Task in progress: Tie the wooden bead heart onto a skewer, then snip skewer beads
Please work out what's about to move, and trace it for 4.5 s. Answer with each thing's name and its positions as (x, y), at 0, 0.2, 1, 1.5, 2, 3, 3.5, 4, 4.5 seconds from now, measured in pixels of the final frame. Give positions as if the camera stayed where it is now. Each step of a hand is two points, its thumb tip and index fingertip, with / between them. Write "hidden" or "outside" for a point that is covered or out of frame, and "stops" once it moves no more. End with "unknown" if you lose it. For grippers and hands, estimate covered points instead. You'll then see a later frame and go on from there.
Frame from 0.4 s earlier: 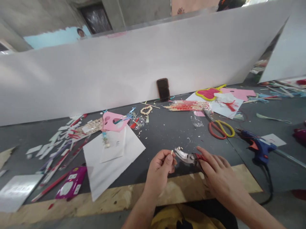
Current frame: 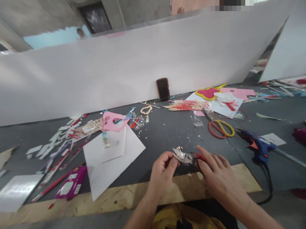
left hand: (177, 156)/(179, 162) (178, 157)/(180, 163) (179, 159)/(182, 167) (180, 159)/(182, 167) (177, 159)/(179, 171) (184, 161)/(186, 162) (182, 159)/(185, 167) stops
right hand: (207, 167)/(197, 162) (206, 168)/(197, 163) (206, 170)/(193, 154) (205, 169)/(193, 152) (199, 169)/(193, 150) (202, 168)/(191, 151) (200, 169)/(189, 151) (200, 169)/(189, 151) (203, 170)/(189, 153)

